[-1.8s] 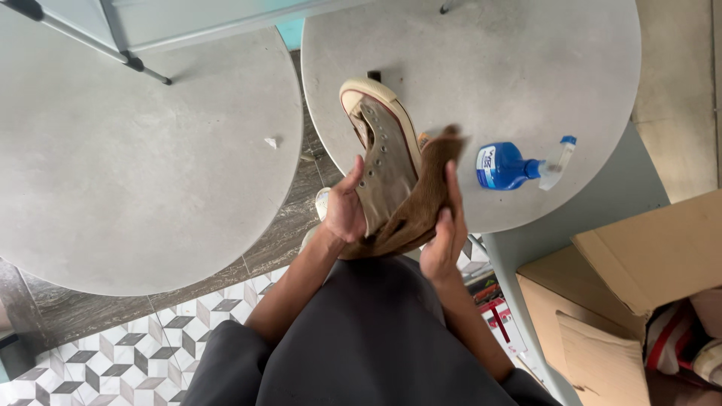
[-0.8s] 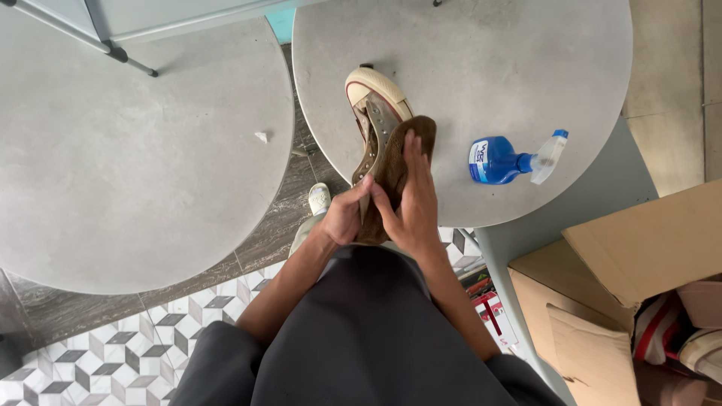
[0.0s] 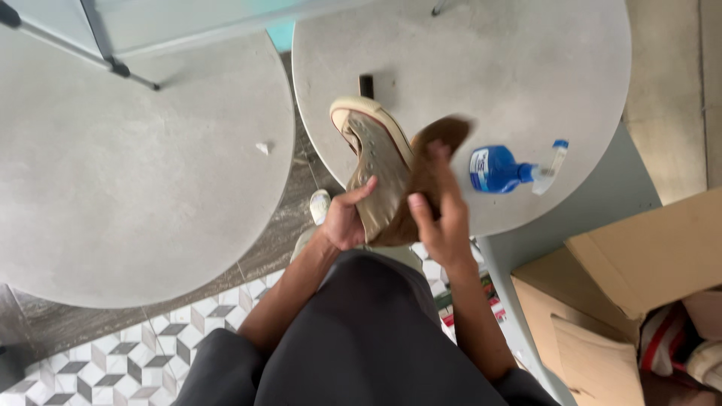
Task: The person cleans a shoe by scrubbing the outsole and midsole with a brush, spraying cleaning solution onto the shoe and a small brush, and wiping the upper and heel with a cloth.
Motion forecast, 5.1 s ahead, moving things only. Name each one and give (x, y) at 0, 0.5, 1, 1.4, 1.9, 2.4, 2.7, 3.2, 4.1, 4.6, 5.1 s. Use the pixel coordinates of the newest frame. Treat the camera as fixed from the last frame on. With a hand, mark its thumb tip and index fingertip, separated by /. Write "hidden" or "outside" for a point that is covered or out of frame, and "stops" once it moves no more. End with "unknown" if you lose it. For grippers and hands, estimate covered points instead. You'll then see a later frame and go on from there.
beige high-top sneaker: (375, 160) (368, 143) (366, 156) (387, 171) (390, 170) (388, 171) (377, 170) (379, 165) (385, 168) (385, 173) (395, 171)
brown cloth: (426, 175) (399, 236) (394, 206) (414, 203) (413, 210) (410, 216) (400, 227) (416, 247) (444, 166) (450, 148) (484, 164)
left hand: (369, 179)/(394, 171) (351, 158)/(375, 155) (360, 206)/(390, 193) (399, 192)/(402, 168) (397, 199)/(404, 173) (399, 208)/(410, 193) (383, 194)/(393, 170) (352, 141)/(348, 121) (380, 165)/(409, 161) (387, 182)/(409, 177) (370, 162)/(415, 157)
right hand: (434, 192)/(444, 159) (431, 253)/(444, 227) (394, 147)/(394, 130) (418, 182)/(422, 163) (423, 130)/(415, 126) (411, 127)/(400, 127) (408, 166)/(416, 140) (446, 198)/(424, 183) (461, 163)/(456, 143) (455, 174)/(470, 135) (495, 197)/(503, 148)

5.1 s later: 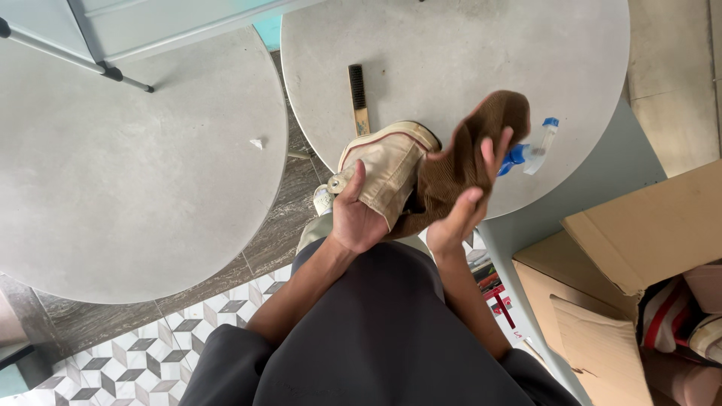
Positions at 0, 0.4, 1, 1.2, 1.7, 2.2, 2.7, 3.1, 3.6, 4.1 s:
beige high-top sneaker: (384, 169) (362, 166) (358, 174) (387, 152) (357, 168) (378, 182) (367, 163) (345, 167) (356, 170) (359, 167)
brown cloth: (468, 158) (404, 163) (407, 149) (384, 192) (380, 172) (418, 140) (424, 196) (384, 164) (380, 164) (467, 116)
left hand: (357, 161)/(403, 153) (333, 159)/(390, 146) (340, 168)/(391, 155) (329, 165)/(390, 159) (331, 167)/(389, 149) (333, 166)/(402, 157) (310, 160)/(380, 141) (324, 172)/(380, 157) (322, 167)/(378, 144) (327, 165)/(352, 146)
right hand: (480, 192)/(487, 140) (399, 218)/(393, 178) (404, 198)/(397, 158) (410, 223)/(377, 189) (394, 193)/(400, 154) (435, 156)/(437, 113) (488, 194)/(444, 154) (389, 204)/(370, 176) (386, 196)/(386, 157) (530, 106)/(515, 74)

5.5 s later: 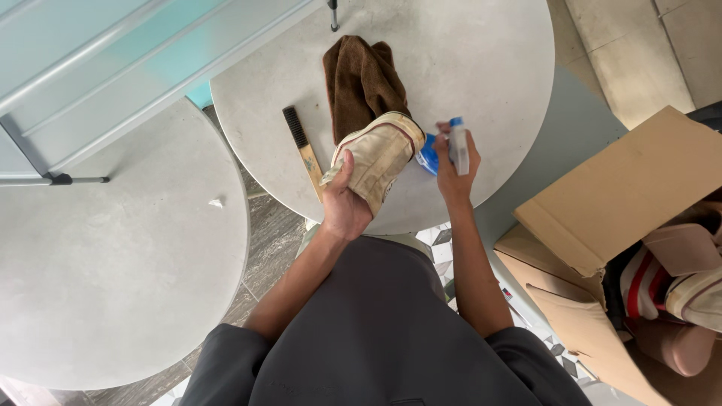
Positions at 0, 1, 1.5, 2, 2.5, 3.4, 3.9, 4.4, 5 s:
beige high-top sneaker: (378, 158) (337, 174) (317, 198) (317, 205) (324, 210) (317, 210) (333, 206) (339, 205) (335, 198)
small wooden scrub brush: hidden (367, 176) (365, 172) (373, 186) (310, 228) (308, 239) (289, 256) (307, 243) (268, 293)
left hand: (345, 152)/(375, 138) (298, 182)/(325, 158) (279, 205)/(307, 180) (290, 210)/(314, 186) (298, 217)/(330, 191) (305, 229)/(336, 198) (350, 227)/(358, 202) (355, 229)/(363, 212) (341, 230)/(363, 210)
right hand: (442, 133)/(449, 124) (433, 158)/(482, 154) (360, 186)/(372, 170) (384, 177)/(416, 163) (370, 191)/(400, 153) (349, 199)/(358, 163) (337, 208)/(350, 164) (344, 203)/(355, 168) (331, 245)/(333, 213)

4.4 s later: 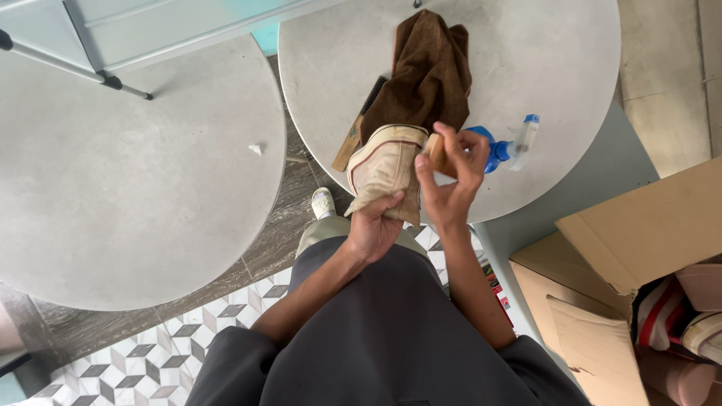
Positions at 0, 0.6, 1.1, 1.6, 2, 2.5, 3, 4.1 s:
small wooden scrub brush: (438, 156) (402, 187) (403, 202) (420, 180) (414, 190) (445, 157) (408, 177) (445, 155)
left hand: (395, 196)/(407, 182) (383, 192)/(409, 180) (357, 175)/(401, 171) (359, 169)/(403, 168) (358, 172)/(404, 176) (358, 175)/(401, 169) (363, 173)/(404, 173) (363, 177)/(409, 170)
right hand: (412, 159)/(431, 129) (387, 197)/(401, 165) (384, 218)/(386, 182) (397, 196)/(398, 169) (395, 209)/(387, 182) (405, 185)/(410, 150) (383, 198)/(384, 161) (413, 177)/(412, 142)

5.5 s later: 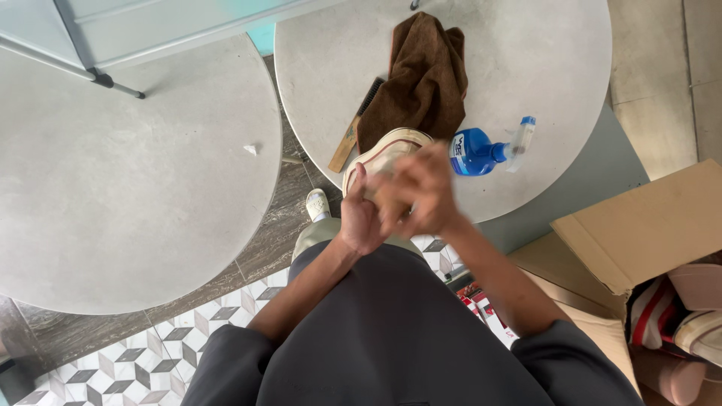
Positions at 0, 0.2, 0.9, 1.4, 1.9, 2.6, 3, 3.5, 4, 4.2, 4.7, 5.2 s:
beige high-top sneaker: (381, 164) (383, 177) (385, 168) (382, 176) (378, 173) (380, 171) (379, 170) (382, 176) (388, 171) (394, 164) (387, 171) (389, 177)
small wooden scrub brush: (395, 197) (420, 172) (386, 217) (430, 162) (432, 148) (419, 175) (410, 185) (432, 161) (444, 154) (399, 206) (421, 188) (450, 155)
right hand: (379, 210)/(379, 166) (391, 204)/(387, 163) (376, 225)/(362, 198) (399, 183)/(399, 139) (394, 169)/(414, 135) (394, 183)/(413, 159) (385, 191)/(404, 165) (400, 172)/(419, 148) (403, 168)/(427, 144) (380, 212)/(396, 186) (396, 192)/(413, 169) (409, 169)/(429, 146)

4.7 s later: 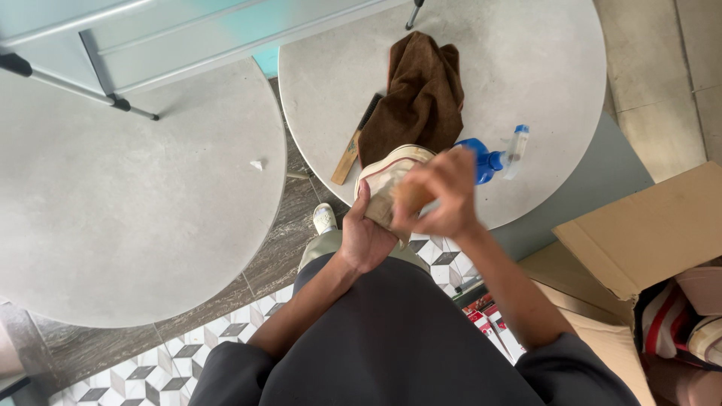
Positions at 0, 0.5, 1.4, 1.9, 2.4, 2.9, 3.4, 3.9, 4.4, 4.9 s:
beige high-top sneaker: (387, 184) (390, 189) (391, 187) (389, 186) (392, 178) (393, 176) (386, 177) (420, 149) (453, 123) (459, 118)
blue spray bottle: (487, 160) (487, 160) (487, 160) (487, 160) (487, 160) (487, 160) (487, 160) (487, 160) (634, 59) (639, 90)
small wooden scrub brush: (414, 196) (439, 164) (441, 165) (426, 177) (412, 198) (410, 204) (421, 179) (445, 181) (445, 181) hidden
left hand: (359, 181)/(411, 180) (358, 180)/(408, 176) (358, 177)/(408, 173) (355, 177)/(404, 174) (356, 178)/(408, 180) (356, 176)/(405, 177) (346, 167)/(388, 160) (389, 143)/(417, 137) (424, 117)/(450, 107) (433, 112)/(459, 102)
right hand: (396, 203)/(411, 180) (407, 180)/(426, 158) (405, 182)/(425, 159) (402, 189)/(418, 167) (389, 211)/(406, 189) (388, 216)/(405, 190) (411, 177)/(416, 172) (447, 178)/(461, 185) (483, 131)/(491, 116) (502, 156)/(502, 156)

